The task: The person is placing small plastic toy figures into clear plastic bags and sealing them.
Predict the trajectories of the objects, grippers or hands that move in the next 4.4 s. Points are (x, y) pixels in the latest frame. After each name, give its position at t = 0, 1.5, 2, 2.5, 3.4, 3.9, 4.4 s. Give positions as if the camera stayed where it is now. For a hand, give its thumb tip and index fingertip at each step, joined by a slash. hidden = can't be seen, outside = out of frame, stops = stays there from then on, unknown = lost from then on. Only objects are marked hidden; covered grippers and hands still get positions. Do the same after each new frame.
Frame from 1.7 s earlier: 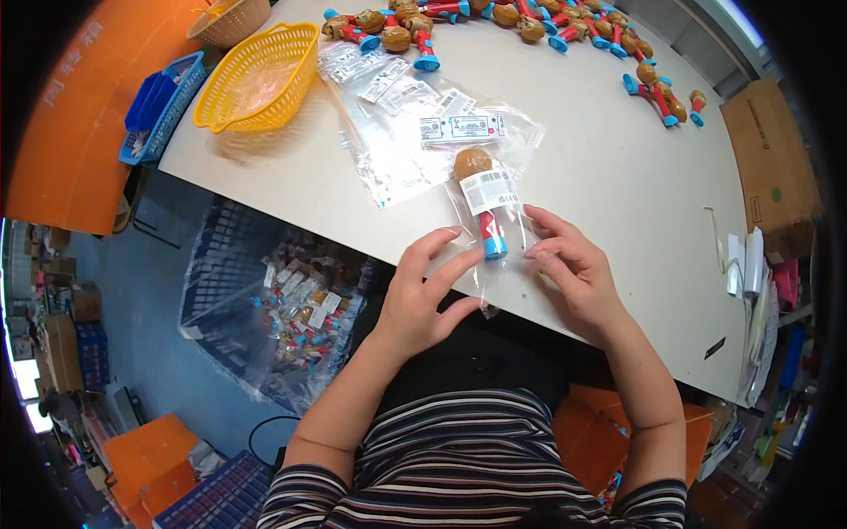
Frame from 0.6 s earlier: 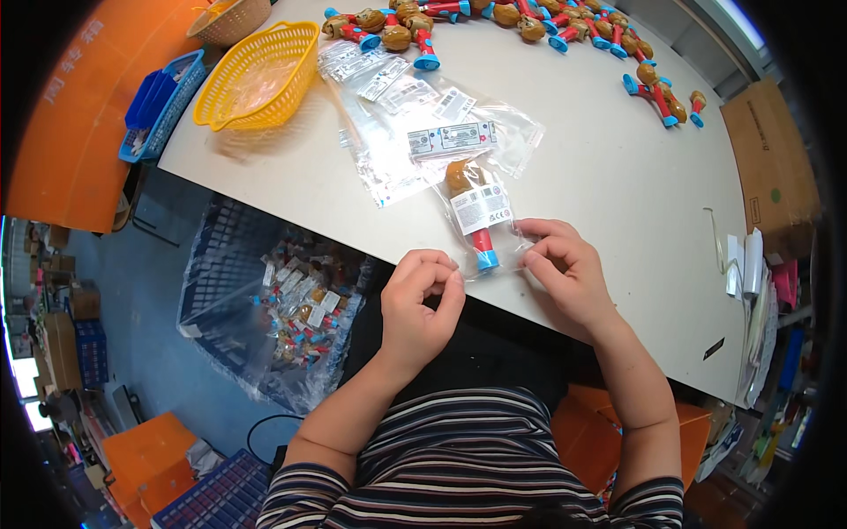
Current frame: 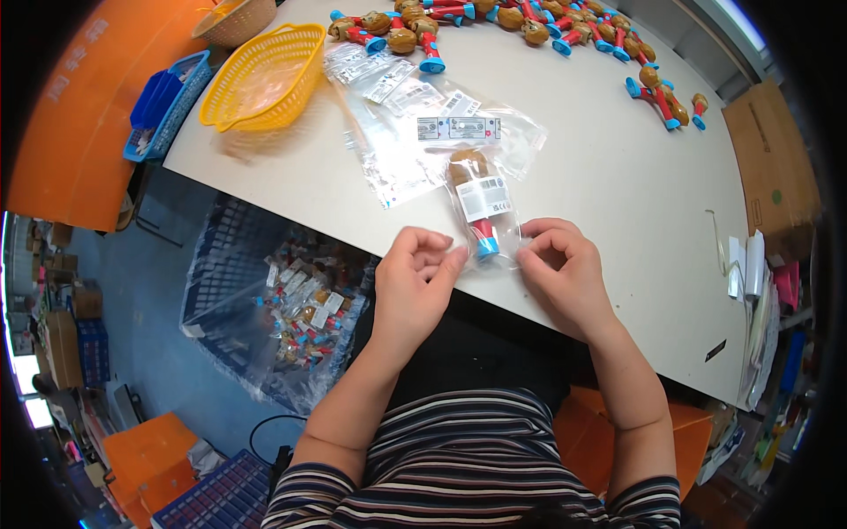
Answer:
clear plastic bag with label: hidden (457, 119) (439, 110) (422, 131) (401, 112) (411, 119) (404, 122)
red and blue toy figure with brown head: (429, 44) (429, 44) (429, 44) (429, 44) (429, 44) (465, 49) (509, 168)
left hand: (457, 251)/(449, 244) (262, 286)/(254, 276) (484, 143)/(478, 137) (457, 164)/(452, 147) (423, 153)/(421, 144) (442, 163)/(439, 154) (444, 156)/(441, 154)
right hand: (527, 255)/(529, 264) (404, 375)/(391, 350) (503, 301)/(490, 277) (483, 148)/(478, 166) (429, 87)/(457, 108) (462, 64)/(468, 79) (526, 192)/(524, 172)

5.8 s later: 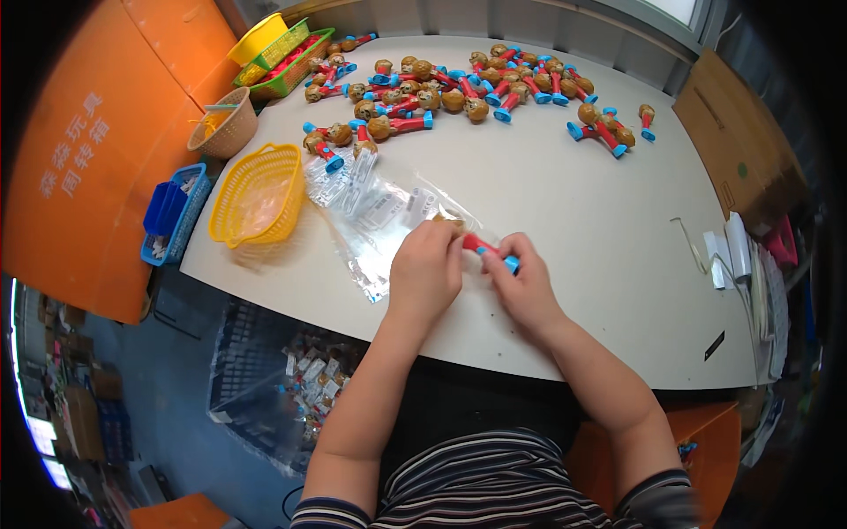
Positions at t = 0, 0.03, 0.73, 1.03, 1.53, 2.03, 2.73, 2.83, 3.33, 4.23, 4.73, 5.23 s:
clear plastic bag with label: (410, 209) (409, 212) (415, 227) (423, 238) (435, 235) (437, 232) (442, 234) (441, 231) (444, 226) (449, 225) (445, 223) (459, 229)
red and blue toy figure with brown head: (474, 245) (475, 251) (443, 240) (429, 246) (433, 238) (436, 240) (442, 240) (438, 236) (439, 231) (441, 231) (441, 231) (452, 238)
left hand: (460, 244)/(456, 243) (465, 244)/(461, 243) (474, 269)/(470, 266) (484, 270)/(481, 265) (463, 289)/(463, 279) (490, 295)/(486, 286) (457, 317)/(450, 317) (408, 307)/(404, 310) (246, 201)/(241, 198) (357, 253)/(349, 221) (455, 304)/(452, 265) (462, 292)/(459, 282)
right hand: (487, 261)/(499, 258) (482, 268)/(494, 261) (486, 280)/(493, 259) (489, 270)/(490, 241) (494, 267)/(495, 262) (493, 271)/(480, 287) (497, 266)/(487, 283) (497, 262)/(487, 279) (496, 262)/(488, 281) (509, 269)/(508, 278) (499, 266)/(486, 255) (517, 265)/(505, 259)

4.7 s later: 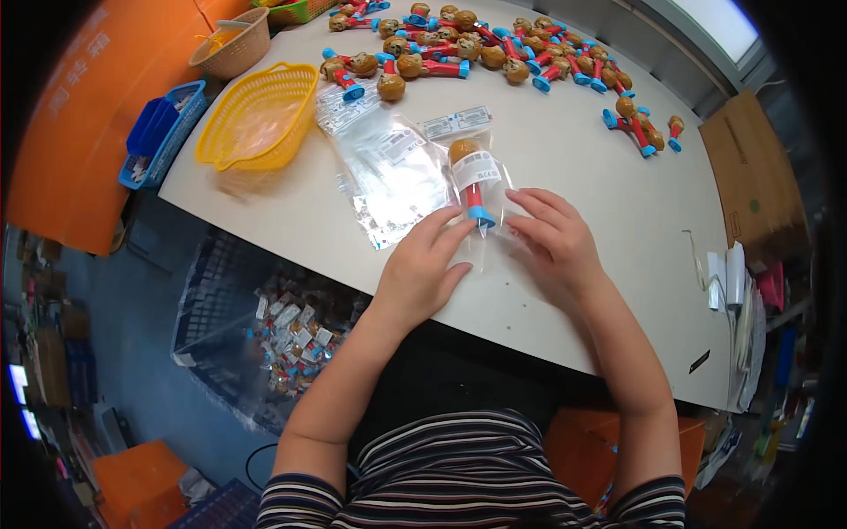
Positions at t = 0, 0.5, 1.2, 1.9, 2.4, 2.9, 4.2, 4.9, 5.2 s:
clear plastic bag with label: (472, 176) (488, 185) (491, 197) (497, 197) (507, 212) (486, 191) (468, 200) (273, 311) hidden
red and blue toy figure with brown head: (471, 183) (484, 192) (486, 205) (491, 209) (502, 220) (492, 206) (482, 215) (284, 316) hidden
left hand: (467, 266)/(474, 223) (480, 254)/(481, 242) (470, 243)/(466, 249) (474, 236)/(459, 253) (516, 204)/(456, 172) (509, 191)/(471, 174) (449, 167)/(471, 162) (255, 311)/(258, 287) (266, 340)/(261, 341)
right hand: (519, 234)/(511, 219) (540, 237)/(530, 227) (530, 258)/(527, 229) (525, 246)/(517, 255) (529, 252)/(531, 259) (518, 253)/(542, 210) (510, 260)/(532, 211) (512, 277)/(520, 226) (506, 268)/(503, 237)

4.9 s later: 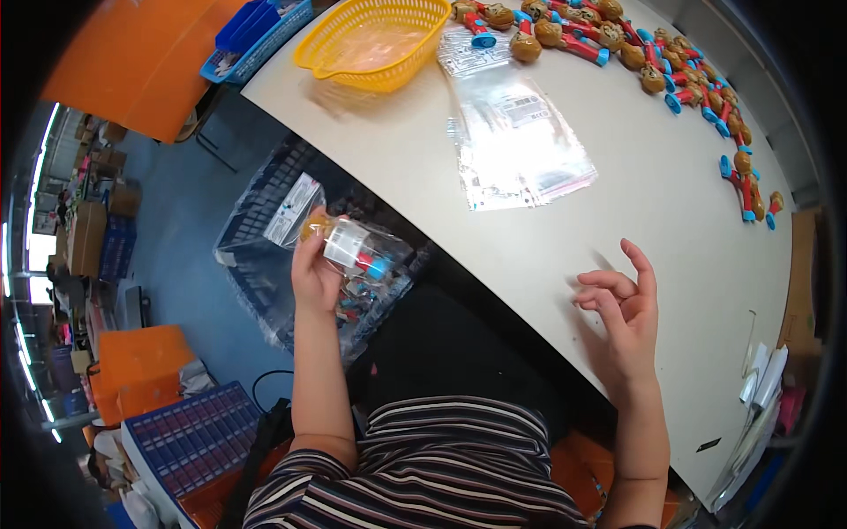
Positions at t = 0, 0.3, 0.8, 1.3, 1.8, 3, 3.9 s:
clear plastic bag with label: (516, 119) (516, 119) (538, 107) (565, 148) (536, 136) (524, 78) (553, 116)
red and blue toy figure with brown head: (572, 44) (572, 44) (572, 44) (572, 44) (572, 44) (618, 124) (597, 239)
left hand: (315, 233)/(326, 209) (315, 261)/(310, 261) (553, 186)/(549, 168) (569, 222)/(566, 216) (565, 205)/(558, 182) (556, 192)/(559, 183) (582, 195)/(577, 193)
right hand: (599, 291)/(621, 241) (595, 279)/(601, 245) (595, 280)/(589, 261) (587, 207)/(567, 207) (566, 176)/(561, 198) (653, 153)/(636, 149) (615, 260)/(610, 247)

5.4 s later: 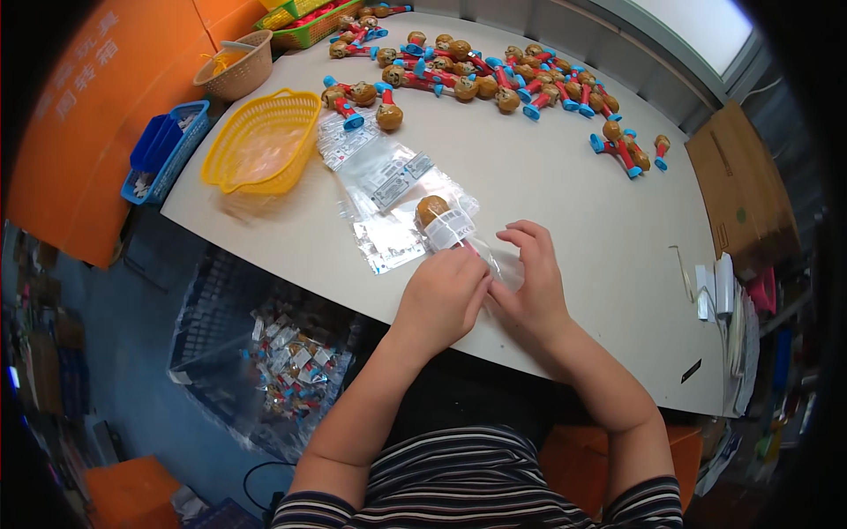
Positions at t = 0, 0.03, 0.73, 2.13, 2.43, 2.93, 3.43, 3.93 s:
clear plastic bag with label: (441, 222) (443, 223) (448, 223) (475, 219) (477, 229) (471, 226) (453, 238) (451, 250)
red and blue toy figure with brown head: (451, 233) (452, 233) (452, 229) (470, 230) (473, 237) (473, 237) (460, 253) (458, 260)
left hand: (484, 283)/(480, 276) (485, 284)/(480, 277) (495, 303)/(495, 290) (237, 164)/(248, 161) (247, 142)/(240, 141) (460, 292)/(481, 275) (436, 291)/(436, 289) (434, 330)/(450, 316)
right hand: (490, 271)/(500, 242) (489, 272)/(500, 239) (503, 280)/(500, 287) (510, 277)/(511, 286) (509, 289)/(509, 298) (516, 299)/(510, 269) (487, 309)/(471, 276) (494, 324)/(481, 310)

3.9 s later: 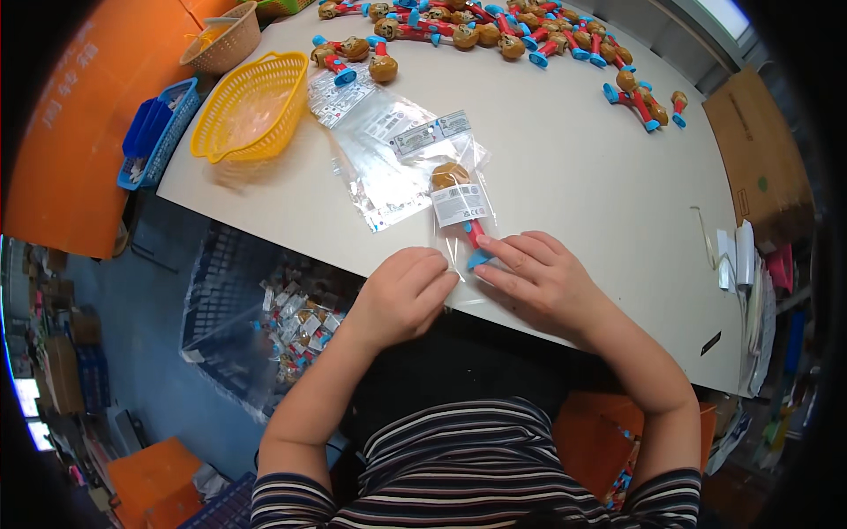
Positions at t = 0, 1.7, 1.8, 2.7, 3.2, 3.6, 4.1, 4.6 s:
clear plastic bag with label: (457, 205) (465, 206) (464, 206) (472, 206) (451, 216) (460, 215) (462, 207) (479, 218)
red and blue toy figure with brown head: (464, 216) (482, 219) (481, 219) (484, 216) (452, 225) (460, 220) (463, 213) (484, 222)
left hand: (440, 293)/(457, 277) (435, 167)/(469, 156) (441, 168)/(470, 160) (461, 219)/(467, 232) (440, 224)/(410, 205) (439, 231)/(390, 201) (465, 185)/(401, 170) (468, 201)/(429, 187)
right hand: (506, 285)/(491, 270) (518, 275)/(524, 252) (516, 276)/(522, 254) (519, 275)/(527, 249) (506, 299)/(506, 274) (548, 275)/(550, 264) (499, 294)/(507, 274) (487, 284)/(505, 262)

